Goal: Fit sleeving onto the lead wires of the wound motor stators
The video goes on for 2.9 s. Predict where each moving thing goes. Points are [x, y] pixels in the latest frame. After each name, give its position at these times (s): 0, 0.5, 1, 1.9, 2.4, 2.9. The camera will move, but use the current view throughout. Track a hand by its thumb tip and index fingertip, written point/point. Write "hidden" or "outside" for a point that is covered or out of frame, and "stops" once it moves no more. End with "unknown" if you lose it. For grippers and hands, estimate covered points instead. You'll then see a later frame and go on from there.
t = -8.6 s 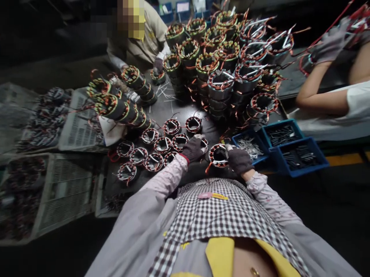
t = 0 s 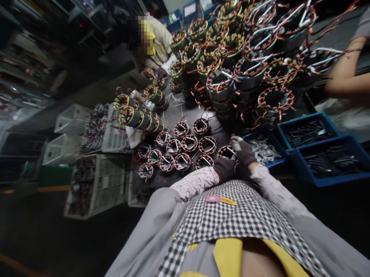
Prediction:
wound stator with white sleeving: [225, 159] [217, 127] stops
left hand: [234, 166]/[233, 159] [222, 130]/[220, 123] [228, 167]/[227, 160] [230, 165]/[229, 161] [225, 166]/[224, 166] unknown
right hand: [235, 141]/[233, 139] [234, 158]/[237, 152] [229, 155]/[228, 152] [234, 158]/[232, 157] [234, 158]/[232, 157] unknown

